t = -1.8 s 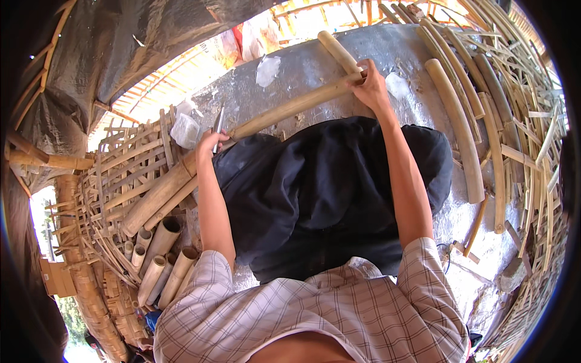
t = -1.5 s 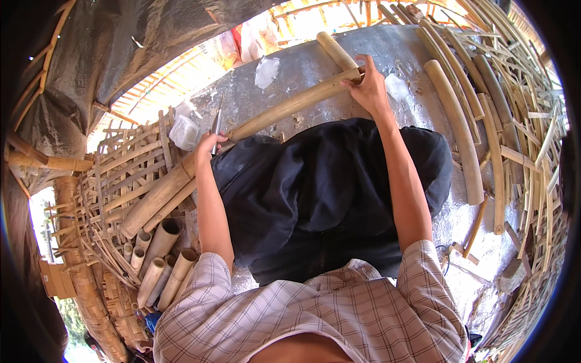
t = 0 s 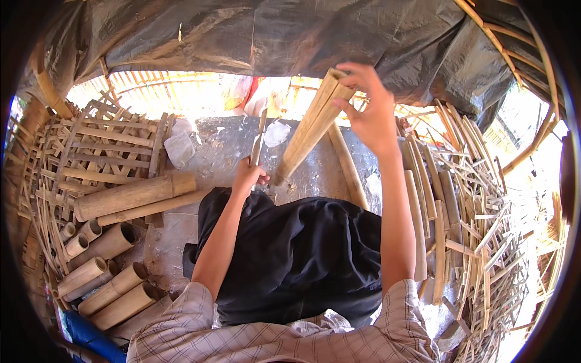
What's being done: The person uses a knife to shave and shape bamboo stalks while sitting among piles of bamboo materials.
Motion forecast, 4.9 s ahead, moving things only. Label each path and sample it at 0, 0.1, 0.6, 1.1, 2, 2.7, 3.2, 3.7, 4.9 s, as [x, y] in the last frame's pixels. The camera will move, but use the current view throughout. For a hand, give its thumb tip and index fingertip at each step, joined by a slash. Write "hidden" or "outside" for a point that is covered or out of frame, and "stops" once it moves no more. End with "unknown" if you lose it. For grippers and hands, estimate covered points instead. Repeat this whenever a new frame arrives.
metal-handled knife: [257, 147] [257, 135] [277, 115] [263, 130] [274, 138] [261, 143] [276, 145] [341, 175] [358, 192]
hollow bamboo tube: [310, 127] [310, 126] [299, 136] [299, 138] [303, 144] [291, 136] [297, 131] [322, 147] [331, 151]
left hand: [262, 172]/[261, 165] [260, 169]/[261, 160] [254, 170]/[254, 158] [263, 198]/[258, 188] [282, 208]/[272, 197] [265, 205]/[256, 198] [280, 212]/[276, 193] [292, 96]/[295, 105] [329, 127]/[336, 125]
right hand: [337, 100]/[345, 73] [336, 102]/[341, 73] [316, 108]/[322, 65] [307, 108]/[309, 55] [305, 114]/[311, 49] [321, 115]/[333, 84] [257, 172]/[260, 171] [328, 188]/[331, 193] [346, 202]/[345, 200]

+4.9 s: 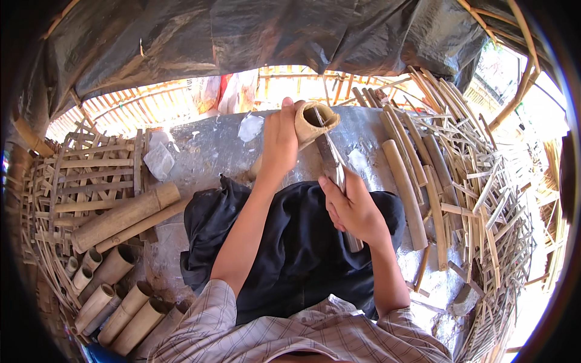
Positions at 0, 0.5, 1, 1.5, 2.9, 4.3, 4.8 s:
metal-handled knife: [334, 171] [313, 172] [270, 163] [264, 167] [263, 178] [280, 159] [271, 168]
hollow bamboo tube: [300, 134] [299, 126] [248, 116] [245, 110] [262, 114] [273, 90] [258, 103]
left hand: [295, 110]/[303, 107] [255, 104]/[270, 108] [259, 145]/[284, 151] [273, 162]/[279, 168] [274, 177]/[278, 185] [292, 165]/[293, 171] [279, 174]/[279, 178]
right hand: [322, 183]/[323, 181] [301, 169]/[311, 183] [264, 161]/[271, 161] [266, 173]/[268, 178] [263, 190]/[262, 197] [277, 181]/[278, 180] [271, 184]/[273, 185]

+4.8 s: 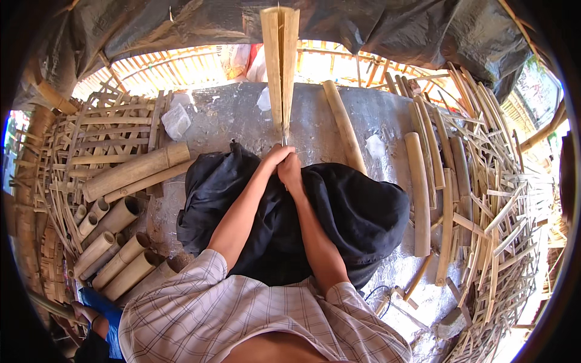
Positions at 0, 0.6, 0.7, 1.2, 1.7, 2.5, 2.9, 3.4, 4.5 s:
metal-handled knife: [285, 141] [286, 144] [274, 140] [291, 138] [281, 137] [288, 137] [289, 133] [284, 147] [270, 152]
hollow bamboo tube: [281, 74] [285, 76] [269, 70] [288, 69] [279, 70] [288, 77] [287, 68] [295, 72] [222, 85]
left hand: [293, 148]/[293, 153] [295, 153]/[293, 159] [282, 148]/[281, 153] [300, 145]/[298, 152] [290, 145]/[284, 151] [294, 143]/[290, 150] [294, 141]/[285, 144] [233, 29]/[227, 27] [206, 23]/[199, 36]
right hand: [282, 157]/[284, 158] [282, 163]/[281, 167] [271, 157]/[271, 158] [287, 154]/[289, 155] [275, 154]/[276, 158] [281, 154]/[284, 155] [283, 150]/[286, 148] [277, 159]/[281, 165] [271, 167]/[276, 161]

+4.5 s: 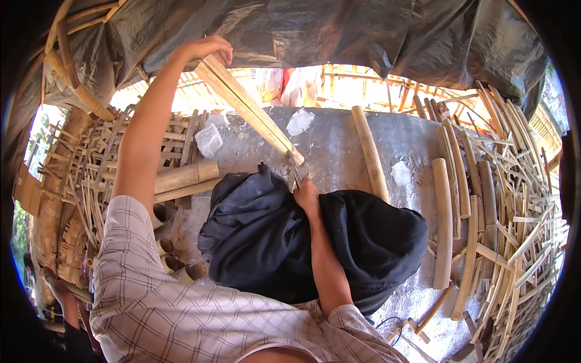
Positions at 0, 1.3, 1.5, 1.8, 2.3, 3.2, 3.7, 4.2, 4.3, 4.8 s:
metal-handled knife: [297, 175] [307, 172] [302, 174] [305, 174] [305, 174] [317, 162] [318, 167] [301, 179] stops
hollow bamboo tube: [250, 109] [307, 103] [303, 105] [303, 107] [295, 101] [322, 118] [326, 119] [300, 106] [299, 105] [292, 104]
left hand: [231, 49]/[226, 61] [340, 44]/[328, 52] [341, 50]/[333, 54] [327, 46]/[323, 53] [307, 40]/[306, 46] unknown
right hand: [297, 190]/[302, 184] [298, 180]/[303, 184] [296, 179]/[302, 182] [298, 182]/[302, 186] [296, 183]/[300, 184] [317, 191]/[321, 191] [316, 195]/[320, 193] [297, 191]/[300, 187] [297, 191]/[300, 186] [287, 188]/[294, 189]

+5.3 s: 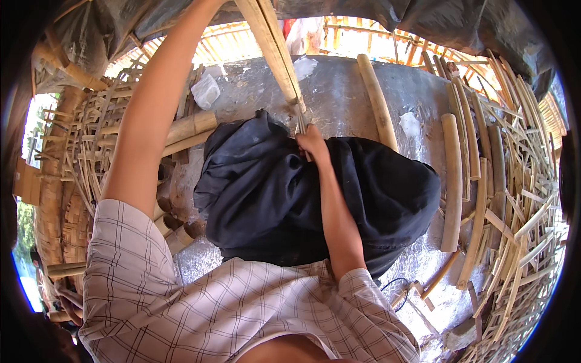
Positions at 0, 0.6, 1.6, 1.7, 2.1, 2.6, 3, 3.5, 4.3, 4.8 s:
metal-handled knife: [302, 124] [320, 117] [306, 81] [321, 72] [294, 86] [292, 67] [309, 66] [323, 66] [329, 94] [335, 110]
hollow bamboo tube: [275, 50] [278, 47] [218, 57] [217, 65] [230, 65] [267, 51] [295, 35] [313, 34] [318, 45] [332, 38]
left hand: outside outside [159, 1]/[158, 8] [159, 9]/[157, 14] outside/[202, 1] outside outside outside outside outside
right hand: [298, 136]/[300, 139] [326, 128]/[327, 119] [303, 112]/[302, 107] [313, 104]/[311, 97] [309, 106]/[305, 97] [299, 94]/[299, 82] [316, 92]/[319, 82] [323, 92]/[330, 84] [328, 115]/[334, 113] [336, 128]/[338, 130]

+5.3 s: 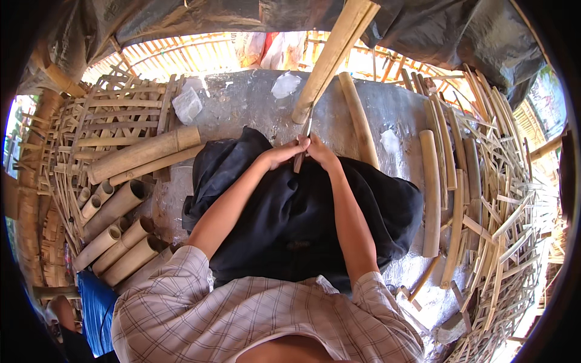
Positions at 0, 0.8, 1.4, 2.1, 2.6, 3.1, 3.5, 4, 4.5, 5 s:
metal-handled knife: [306, 132] [297, 129] [289, 129] [299, 134] [305, 135] [300, 141] [298, 137] stops
hollow bamboo tube: [330, 62] [319, 54] [276, 57] [310, 51] [336, 59] [353, 69] [309, 72] [365, 90] [357, 70] [301, 72]
slim bamboo pole: [360, 120] [360, 112] [340, 68] [286, 71] [305, 95] [304, 115] [323, 66] [303, 118] [317, 71] [296, 109]
left hand: [311, 142]/[312, 149] [309, 134]/[301, 141] [301, 138]/[292, 145] [310, 144]/[302, 150] [313, 149]/[306, 156] [304, 155]/[301, 159] [304, 154]/[301, 155] [303, 152]/[300, 155] [305, 151]/[301, 155] [300, 145]/[292, 146]
right hand: [301, 137]/[302, 139] [369, 159]/[379, 151] [363, 151]/[369, 135] [362, 135]/[363, 114] [369, 150]/[369, 131] [356, 158]/[357, 146] [362, 131]/[362, 111] [350, 154]/[353, 144] [352, 135]/[355, 116] [336, 147]/[339, 136]

